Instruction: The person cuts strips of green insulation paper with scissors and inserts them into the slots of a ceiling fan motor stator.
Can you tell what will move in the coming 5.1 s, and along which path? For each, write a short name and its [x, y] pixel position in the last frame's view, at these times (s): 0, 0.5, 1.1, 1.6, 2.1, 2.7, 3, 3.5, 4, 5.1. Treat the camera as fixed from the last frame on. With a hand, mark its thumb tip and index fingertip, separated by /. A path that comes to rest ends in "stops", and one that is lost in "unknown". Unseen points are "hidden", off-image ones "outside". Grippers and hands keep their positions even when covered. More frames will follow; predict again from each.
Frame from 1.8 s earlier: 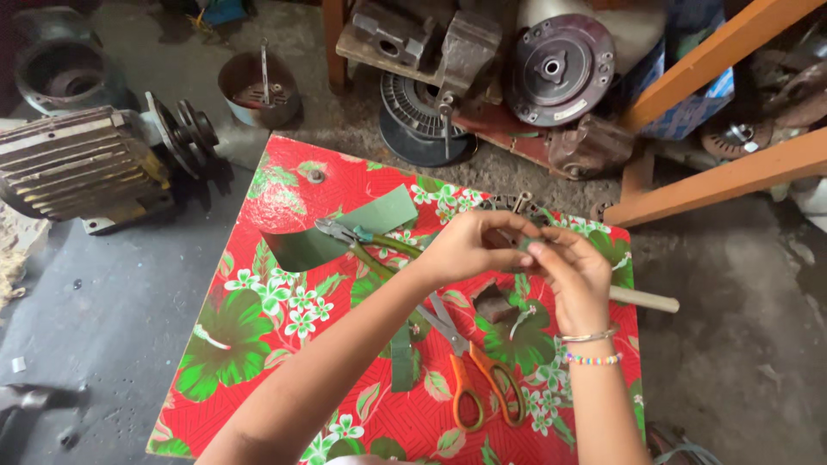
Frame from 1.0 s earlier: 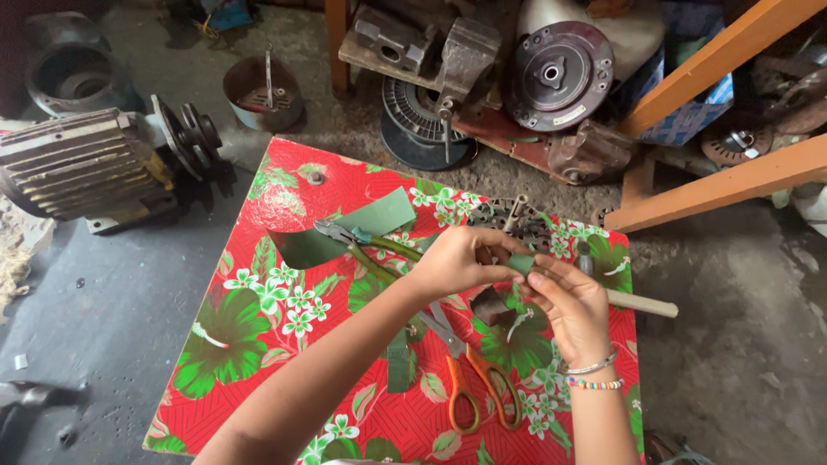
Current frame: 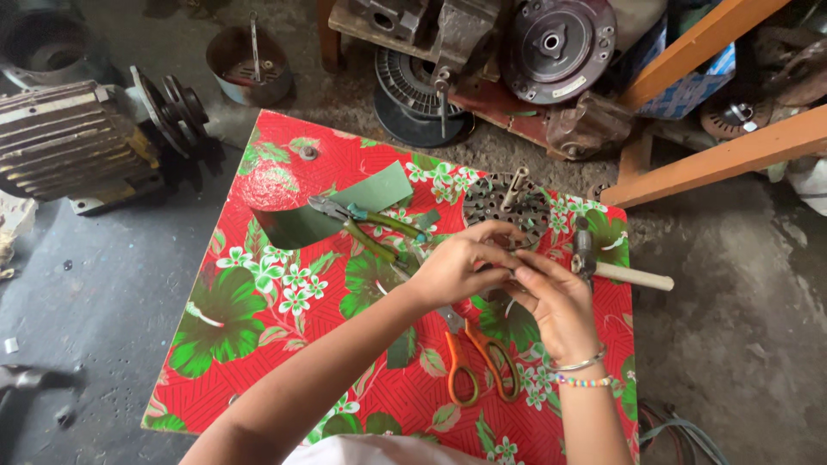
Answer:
small green paper piece: [514, 265] [527, 255] [522, 265] [528, 252] [526, 240] [519, 255] [513, 260] [516, 256] [520, 257] [513, 259]
left hand: [506, 278]/[520, 265] [519, 260]/[525, 245] [510, 266]/[515, 257] [503, 253]/[505, 215] [493, 261]/[476, 215] [487, 260]/[480, 223] stops
right hand: [530, 272]/[521, 255] [541, 262]/[538, 244] [521, 273]/[522, 250] [535, 263]/[535, 247] [523, 246]/[529, 229] [517, 258]/[519, 249] [517, 253]/[520, 248] [521, 258]/[524, 252] [521, 262]/[523, 249] [517, 264]/[514, 256]

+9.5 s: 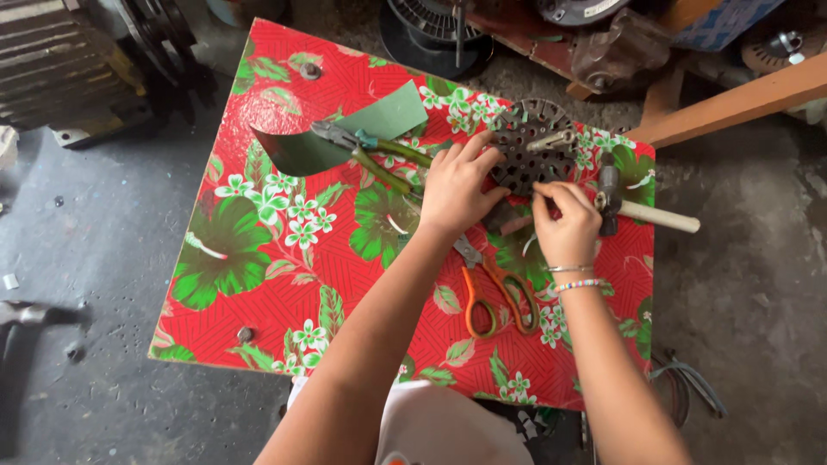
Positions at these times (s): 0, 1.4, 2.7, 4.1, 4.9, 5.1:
round slotted fan stator with shaft: [532, 145] [540, 154] [542, 155] [551, 157] stops
narrow green paper strip: hidden hidden hidden [432, 277] [438, 255] [438, 254]
left hand: [501, 195]/[497, 161] [514, 207]/[503, 119] [511, 192]/[501, 133] [432, 292]/[413, 228] [430, 257]/[420, 240] [432, 265]/[424, 251]
right hand: [538, 193]/[537, 183] [584, 177]/[586, 190] [579, 176]/[583, 181] [588, 170]/[588, 178] stops

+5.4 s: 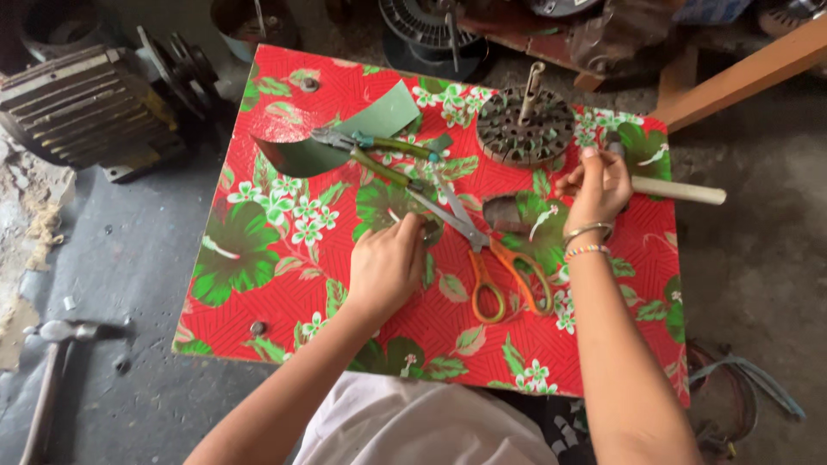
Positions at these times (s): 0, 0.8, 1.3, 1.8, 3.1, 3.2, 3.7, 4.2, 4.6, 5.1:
orange-handled scissors: [487, 249] [481, 263] [523, 261] [514, 264] [503, 277] stops
narrow green paper strip: [428, 234] [433, 192] [442, 170] [475, 203] [379, 191] [380, 203] [390, 246] [380, 242] stops
small green paper piece: hidden hidden hidden hidden [445, 212] [445, 212] [435, 205] [502, 185] [569, 147] [582, 140]
left hand: [423, 239]/[421, 228] [421, 207]/[429, 209] [441, 182]/[437, 172] [467, 206]/[460, 206] [381, 209]/[362, 157] [388, 217]/[373, 174] [384, 230]/[373, 179] [392, 209]/[396, 187] [524, 168]/[487, 98] [534, 167]/[499, 112]
right hand: [593, 148]/[591, 154] [490, 290]/[508, 226] [533, 330]/[529, 251] [520, 330]/[518, 252] [522, 319]/[520, 284] [529, 316]/[527, 287] [439, 216]/[422, 197] [488, 190]/[490, 173] [578, 149]/[576, 136] [589, 145]/[586, 132]

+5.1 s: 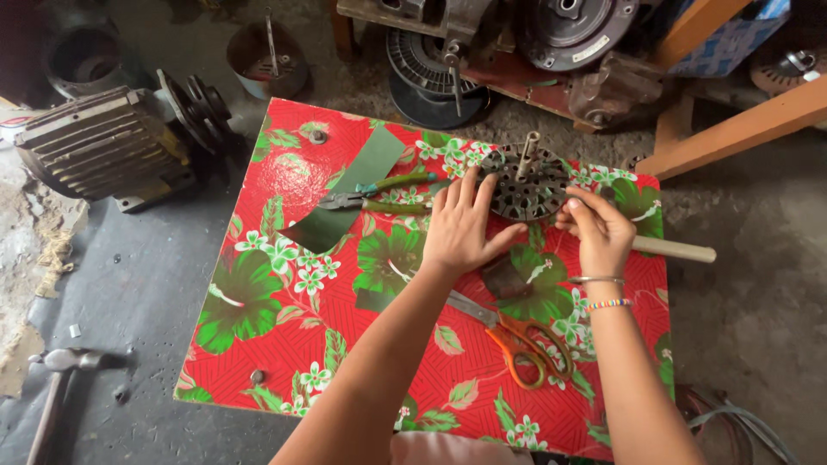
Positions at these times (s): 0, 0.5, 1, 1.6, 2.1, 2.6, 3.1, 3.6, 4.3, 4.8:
round slotted fan stator with shaft: [526, 182] [519, 184] [517, 184] [515, 183] [514, 184] [513, 186] [513, 188] [514, 187] [513, 188] [507, 182]
small green paper piece: [569, 198] [569, 223] [542, 255] [543, 262] [543, 255] [545, 255] [544, 257] [545, 256] [536, 209] [539, 215]
left hand: [522, 228]/[487, 173] [511, 230]/[483, 176] [501, 230]/[483, 173] [499, 228]/[482, 173] [498, 229]/[482, 174] [497, 229]/[481, 174] [496, 229]/[480, 174] [497, 230]/[481, 175] [496, 233]/[480, 177] [493, 224]/[475, 168]
right hand: [575, 203]/[573, 190] [576, 230]/[579, 216] [551, 259]/[547, 247] [541, 267]/[547, 251] [543, 265]/[548, 254] [542, 266]/[555, 245] [540, 266]/[551, 249] [544, 265]/[551, 249] [536, 213]/[539, 201] [542, 225]/[548, 208]

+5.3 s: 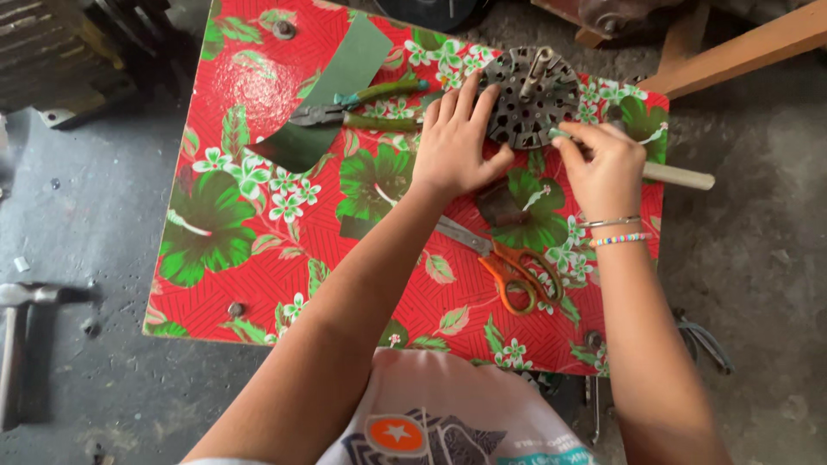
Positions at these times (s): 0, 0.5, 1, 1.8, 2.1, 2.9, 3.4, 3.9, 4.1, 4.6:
small green paper piece: [558, 134] [547, 148] [550, 144] [556, 139] [562, 140] [550, 146] [558, 138] [549, 142] stops
right hand: [557, 141]/[565, 126] [549, 153]/[549, 145] [546, 143]/[551, 134] [564, 138]/[566, 125] [564, 147]/[568, 126] [552, 152]/[554, 141] [561, 138]/[565, 126] [551, 146]/[555, 135] stops

